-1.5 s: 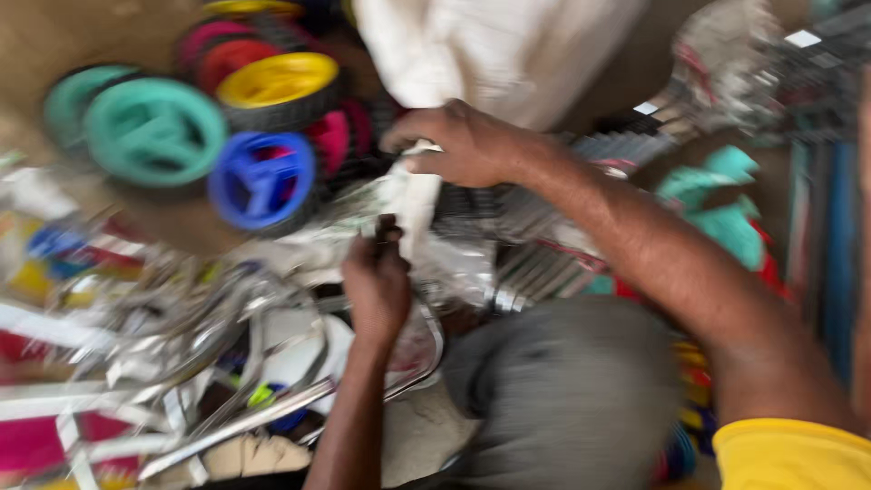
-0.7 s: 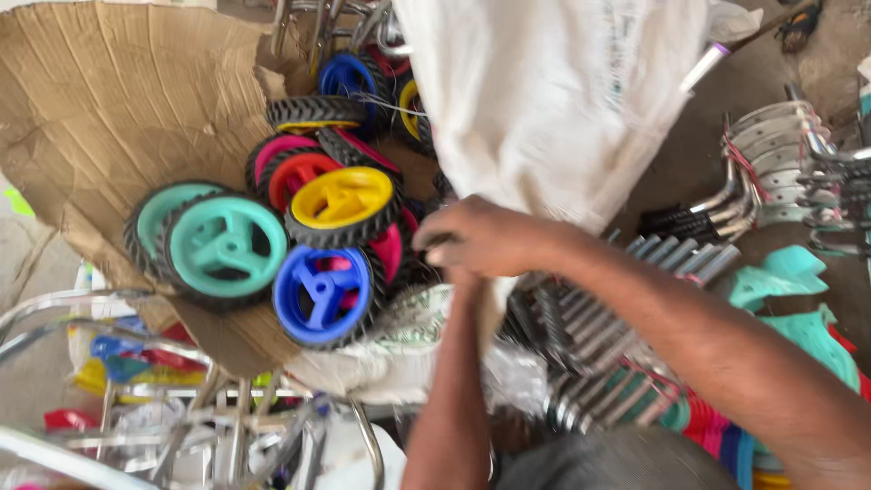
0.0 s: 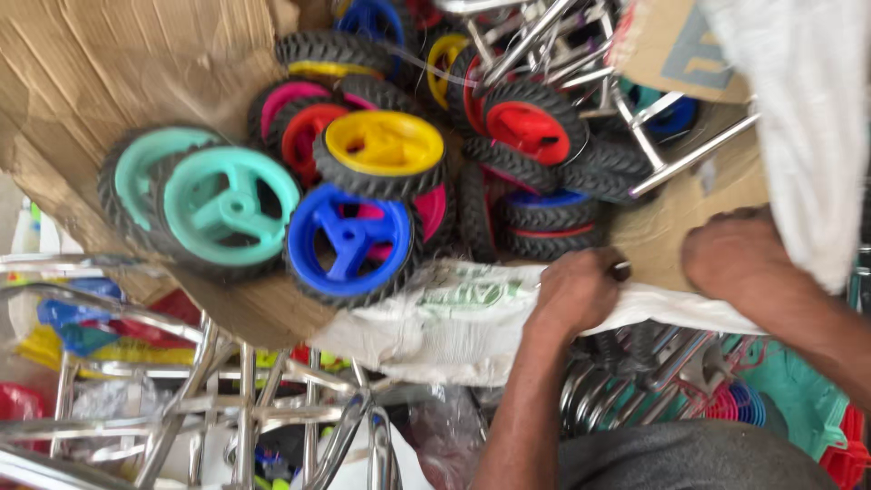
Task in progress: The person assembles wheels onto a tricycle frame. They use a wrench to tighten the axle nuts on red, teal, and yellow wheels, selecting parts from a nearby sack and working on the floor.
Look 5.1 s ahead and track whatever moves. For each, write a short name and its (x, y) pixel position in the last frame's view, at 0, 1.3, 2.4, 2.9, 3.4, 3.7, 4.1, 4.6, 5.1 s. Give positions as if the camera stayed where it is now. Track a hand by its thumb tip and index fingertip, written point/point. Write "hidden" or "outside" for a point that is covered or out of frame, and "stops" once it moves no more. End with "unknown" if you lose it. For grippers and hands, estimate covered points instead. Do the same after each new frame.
white woven sack: (762, 272) (667, 233) (685, 202) (638, 196) (689, 193) (681, 199) (658, 197) (650, 213) (689, 202)
blue wheel: (548, 211) (573, 195) (431, 57) (277, 97) stops
red wheel: (476, 211) (476, 211) (476, 211) (472, 206) (515, 136) (412, 135) (280, 195) stops
red wheel: hidden hidden hidden (545, 136) (545, 136) (545, 136) (521, 174) (528, 175) (488, 115)
pink wheel: (510, 166) (510, 166) (510, 166) (510, 166) (510, 166) (510, 166) (510, 166) (468, 191) (449, 167)
small metal wrench: (619, 268) (506, 286) (485, 298) (485, 300) (484, 295) (479, 303) (482, 302) (467, 308) (466, 293)
left hand: (608, 278)/(620, 268) (507, 296)/(514, 292) (489, 300)/(502, 291) (491, 297)/(502, 286) (491, 299)/(505, 287) (487, 303)/(499, 296) (489, 305)/(502, 297) (487, 305)/(494, 298) (470, 305)/(478, 289)
right hand: (701, 257)/(707, 259) (548, 229)/(541, 206) (509, 84)/(488, 54) (463, 230)/(488, 198) (565, 120)/(555, 99) (464, 164)/(458, 120) (495, 227)/(499, 171) (496, 213)/(473, 181) (468, 175)/(485, 85)

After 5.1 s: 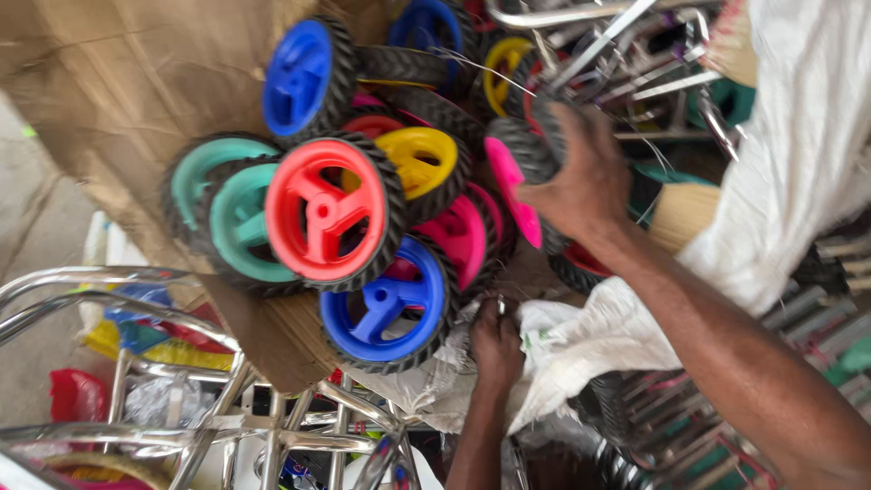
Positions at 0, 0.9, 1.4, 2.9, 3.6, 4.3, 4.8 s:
white woven sack: (755, 245) (745, 274) (755, 262) (867, 278) (743, 242) (778, 222) (825, 197)
red wheel: (551, 129) (409, 91) stops
red wheel: (582, 264) (596, 243) (581, 242) (537, 61) stops
pink wheel: (520, 184) (495, 173) stops
teal wheel: hidden (652, 202) (652, 202) (652, 202) (631, 188) (642, 184) (572, 140)
teal wheel: hidden (666, 159) (666, 159) (666, 159) (650, 143) (661, 147) (606, 88)
small metal wrench: (501, 306) (490, 282) (493, 291) (618, 310) (609, 250) (592, 263) (615, 273)
left hand: (504, 319)/(514, 304) (493, 298)/(507, 285) (491, 303)/(503, 286) (600, 312)/(597, 314) (600, 259)/(616, 248) (595, 261)/(612, 251) (624, 269)/(644, 262)
right hand: (523, 189)/(556, 100) (603, 287)/(604, 282) (560, 226)/(580, 201) (735, 268)/(741, 269) (617, 194)/(618, 156) (610, 208)/(620, 173) (632, 165)/(653, 98)

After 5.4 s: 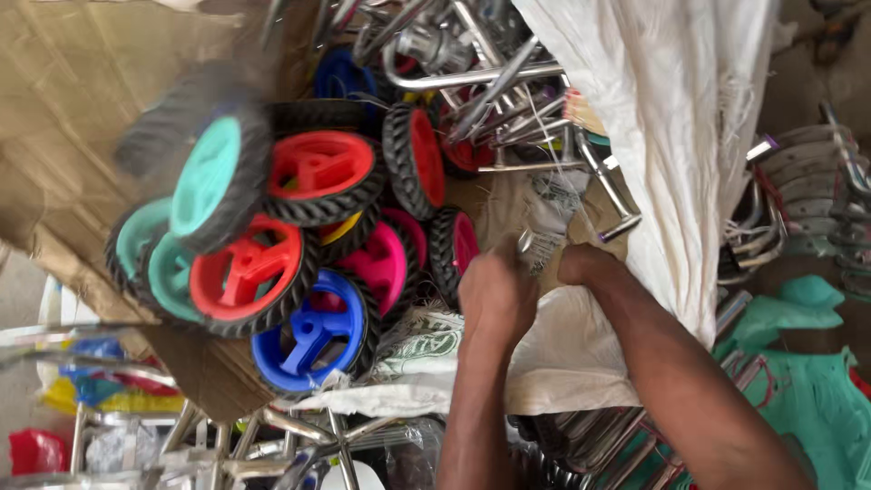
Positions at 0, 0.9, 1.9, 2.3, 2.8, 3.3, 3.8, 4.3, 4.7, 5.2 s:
teal wheel with square hub hole: (638, 145) (638, 145) (629, 161) (644, 177) (579, 196) (568, 198) (553, 201) (504, 257) (496, 239) (494, 231)
small metal wrench: (524, 242) (490, 241) (495, 252) (496, 256) (468, 263) (466, 246) (477, 233) (434, 242) (480, 236) (481, 243)
left hand: (518, 262)/(518, 257) (488, 255)/(485, 248) (487, 263)/(490, 258) (488, 269)/(490, 265) (466, 274)/(464, 272) (464, 256)/(464, 254) (472, 244)/(471, 241) (458, 235)/(450, 236) (510, 251)/(480, 253) (506, 254)/(479, 254)
right hand: (569, 262)/(572, 258) (581, 173)/(598, 158) (573, 168)/(594, 140) (585, 174)/(614, 174) (532, 189)/(546, 191) (535, 192)/(543, 195) (508, 252)/(531, 228) (492, 224)/(490, 236) (538, 259)/(530, 260) (583, 206)/(597, 202)

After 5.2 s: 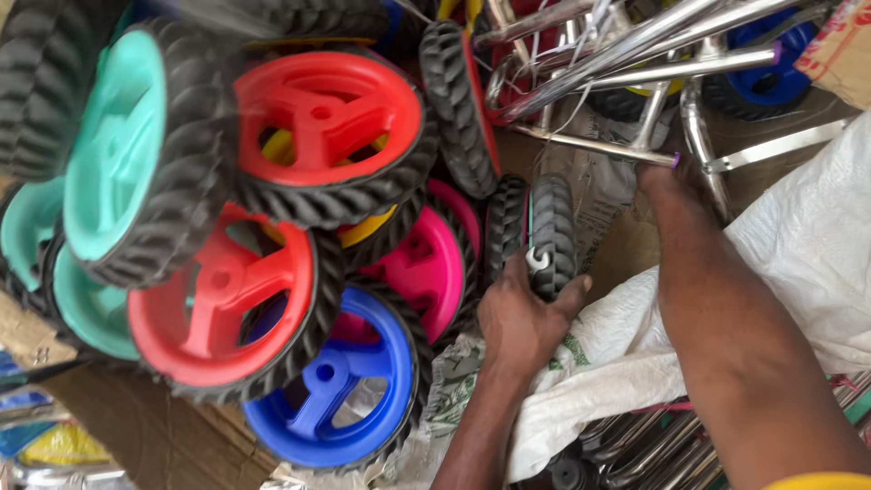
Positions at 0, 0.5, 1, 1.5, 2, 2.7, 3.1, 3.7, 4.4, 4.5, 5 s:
teal wheel with square hub hole: (551, 234) (523, 258) (511, 247) (461, 253) (472, 237) outside hidden outside outside outside outside
yellow wheel with square hub hole: (637, 88) (629, 99) (630, 145) (652, 274) hidden hidden hidden hidden outside outside outside
small metal wrench: (538, 259) (509, 287) (497, 266) (394, 346) hidden hidden hidden hidden outside outside outside
left hand: (586, 283)/(531, 273) (559, 306)/(508, 294) (543, 292)/(491, 268) (524, 372)/(451, 297) unknown
right hand: (639, 169)/(657, 162) (593, 117)/(601, 117) (534, 175)/(551, 135) (535, 234)/(544, 217) unknown

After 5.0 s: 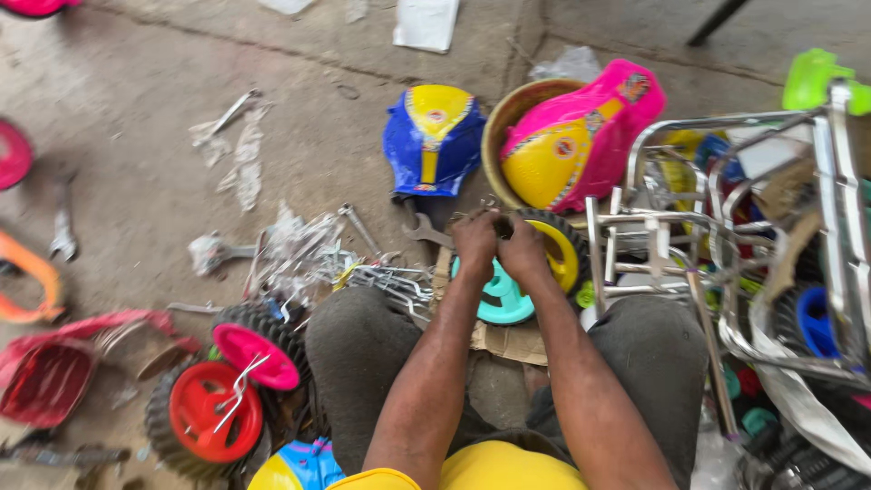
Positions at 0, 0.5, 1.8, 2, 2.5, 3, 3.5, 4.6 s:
bent metal crank axle: hidden hidden (408, 270) (414, 262) (446, 200) (572, 228) (540, 216) (537, 230)
small metal wrench: (487, 207) (423, 222) hidden hidden hidden hidden hidden hidden
left hand: (493, 211)/(499, 210) (421, 224)/(421, 228) (413, 264)/(427, 269) (440, 268)/(452, 278) (465, 272)/(463, 255) (540, 276)/(540, 253) (524, 268)/(529, 268) (500, 277)/(517, 269)
right hand: (494, 236)/(502, 221) (429, 235)/(429, 234) (433, 249)/(436, 251) (431, 249)/(435, 246) (514, 201)/(488, 198) (545, 243)/(547, 235) (549, 252)/(548, 233) (535, 257)/(528, 251)

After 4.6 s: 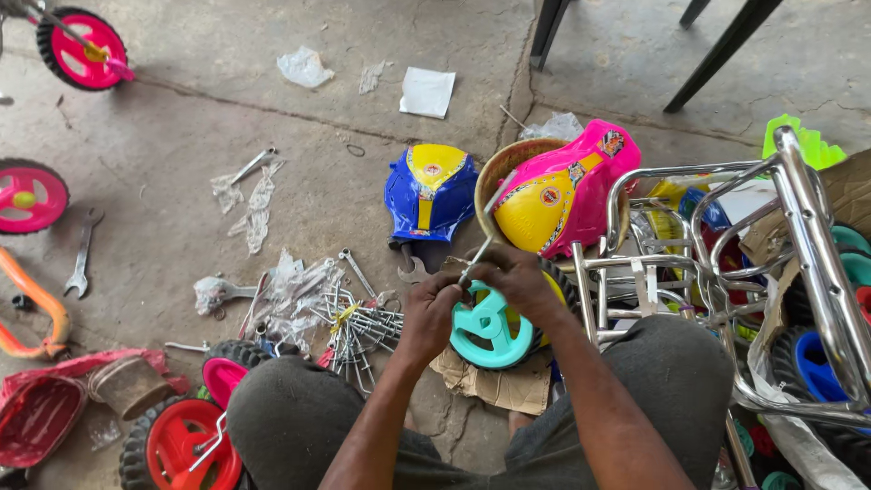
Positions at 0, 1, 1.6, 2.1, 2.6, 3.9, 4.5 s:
bent metal crank axle: (485, 242) (473, 242) (468, 240) (465, 245) (481, 243) (481, 257) (491, 262)
left hand: (454, 286)/(470, 278) (448, 288)/(464, 274) (451, 279)/(460, 286) (447, 284)/(457, 279) (455, 281)/(454, 281) (452, 288)/(455, 290) (464, 289)/(464, 298)
right hand: (486, 267)/(481, 264) (477, 267)/(482, 253) (469, 276)/(465, 260) (469, 272)/(468, 263) (466, 274)/(466, 249) (486, 252)/(482, 239) (503, 230)/(492, 233)

